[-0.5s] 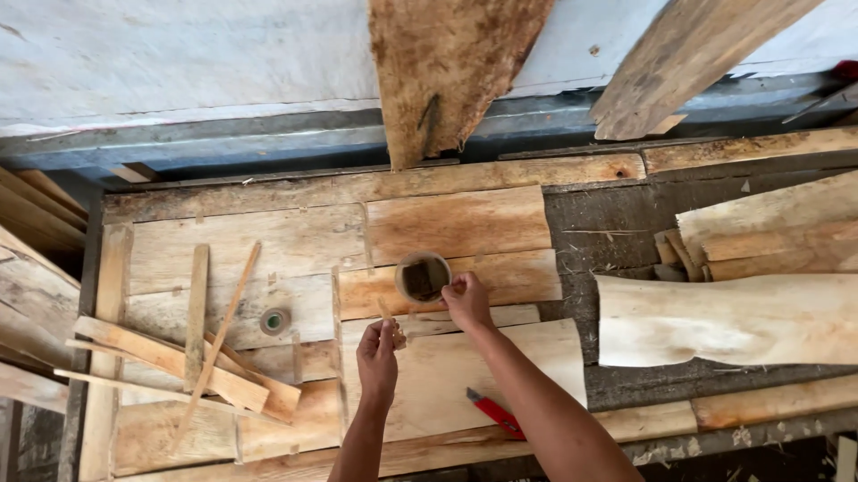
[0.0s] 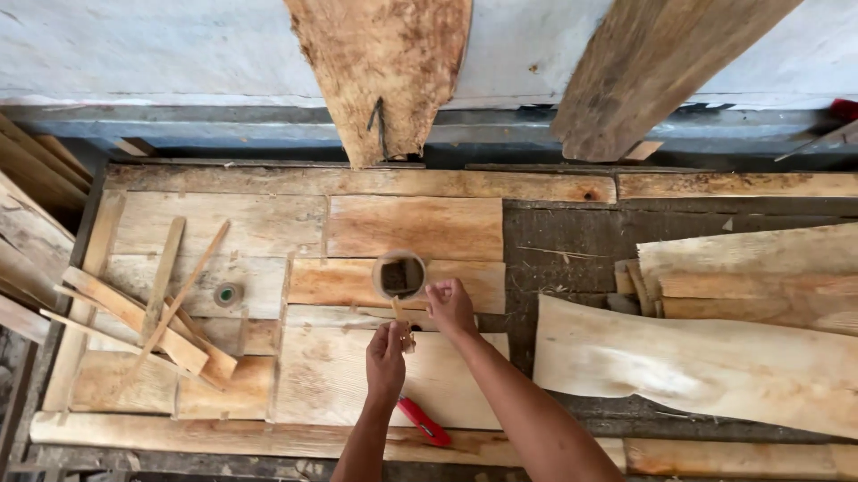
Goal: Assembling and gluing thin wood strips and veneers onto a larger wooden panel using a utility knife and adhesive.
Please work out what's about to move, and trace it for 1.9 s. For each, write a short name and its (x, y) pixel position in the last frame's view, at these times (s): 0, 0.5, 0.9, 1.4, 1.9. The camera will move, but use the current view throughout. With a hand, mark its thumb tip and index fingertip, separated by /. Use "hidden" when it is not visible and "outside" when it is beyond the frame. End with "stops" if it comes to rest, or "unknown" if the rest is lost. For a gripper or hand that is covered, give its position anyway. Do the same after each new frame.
strip of brown paper tape: (401, 323) (413, 320) (395, 303) (394, 271) (377, 226)
left hand: (394, 323)/(410, 328) (401, 319)/(417, 330) (380, 304)/(387, 309) (384, 296)/(389, 305) (370, 247)/(371, 254)
right hand: (427, 286)/(433, 288) (413, 316)/(414, 319) (406, 304)/(407, 306) (399, 258)/(400, 260) (378, 201)/(380, 200)

